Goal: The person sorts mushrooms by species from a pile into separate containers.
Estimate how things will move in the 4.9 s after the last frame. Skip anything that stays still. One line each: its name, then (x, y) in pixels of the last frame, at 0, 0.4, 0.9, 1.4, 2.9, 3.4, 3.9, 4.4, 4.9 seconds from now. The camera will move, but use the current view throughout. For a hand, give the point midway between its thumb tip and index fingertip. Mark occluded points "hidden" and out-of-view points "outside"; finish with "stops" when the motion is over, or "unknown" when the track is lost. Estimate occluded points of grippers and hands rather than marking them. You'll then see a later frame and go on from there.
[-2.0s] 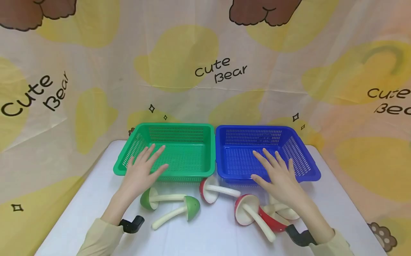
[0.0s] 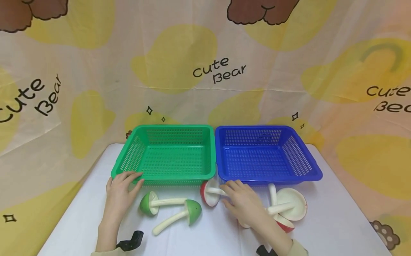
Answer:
red-capped toy mushroom: (213, 191) (212, 191) (211, 192) (211, 194) (205, 178) (193, 168) (182, 162) (177, 159) (179, 165)
right hand: (219, 195) (216, 196) (218, 194) (219, 196) (214, 176) (203, 166) (189, 161) (182, 160) (183, 167)

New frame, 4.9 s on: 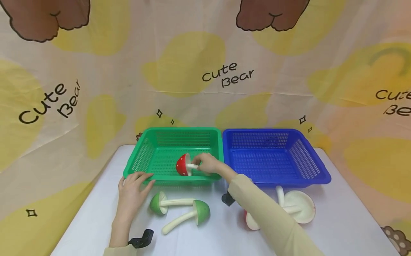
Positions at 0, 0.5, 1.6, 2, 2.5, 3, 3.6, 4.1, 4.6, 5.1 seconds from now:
red-capped toy mushroom: (251, 222) (251, 222) (251, 222) (251, 222) (251, 222) (251, 222) (269, 217) (267, 216) (267, 214) (264, 208)
right hand: (192, 168) (192, 172) (210, 165) (220, 170) (241, 180) (254, 200) (260, 218) (257, 220) (257, 219) (256, 214)

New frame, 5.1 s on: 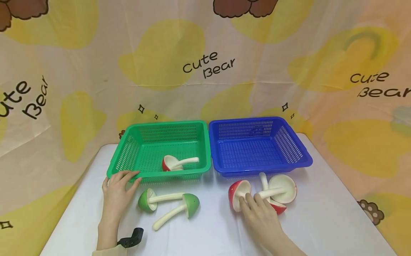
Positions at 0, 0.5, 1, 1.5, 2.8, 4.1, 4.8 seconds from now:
red-capped toy mushroom: (242, 196) (237, 190) (226, 180) (208, 168) (182, 146) (182, 149) (183, 150)
right hand: (243, 202) (242, 196) (232, 186) (214, 172) (184, 146) (184, 146) (190, 143)

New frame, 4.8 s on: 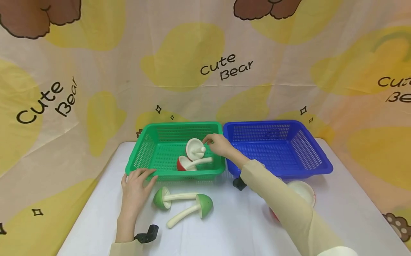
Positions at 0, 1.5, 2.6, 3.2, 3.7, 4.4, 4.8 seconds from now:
right hand: (205, 144) (244, 157) (282, 181) (290, 193) (289, 198) (290, 198) (301, 195)

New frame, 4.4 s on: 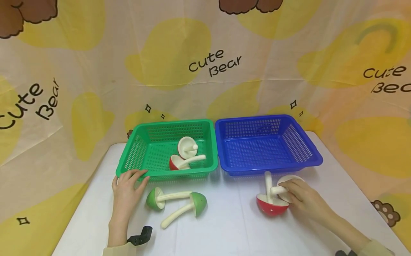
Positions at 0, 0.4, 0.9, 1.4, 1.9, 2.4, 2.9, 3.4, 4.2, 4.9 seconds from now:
red-capped toy mushroom: (287, 187) (295, 187) (300, 185) (291, 178) (270, 168) (238, 158) (204, 152) (176, 152) (154, 157) (155, 166)
right hand: (282, 192) (292, 189) (298, 184) (289, 177) (267, 167) (236, 155) (200, 146) (172, 144) (149, 149) (148, 153)

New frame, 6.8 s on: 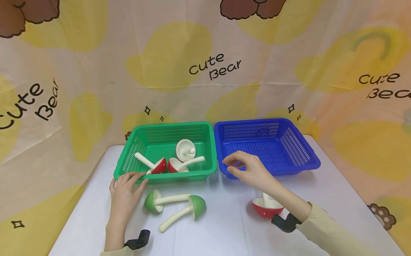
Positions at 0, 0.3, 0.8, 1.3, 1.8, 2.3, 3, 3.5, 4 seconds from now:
red-capped toy mushroom: (267, 204) (267, 204) (267, 204) (267, 204) (266, 205) (267, 207) (261, 212) hidden (216, 184)
right hand: (222, 166) (235, 173) (249, 190) (257, 204) (262, 211) (265, 211) (263, 214) (251, 210) (229, 186)

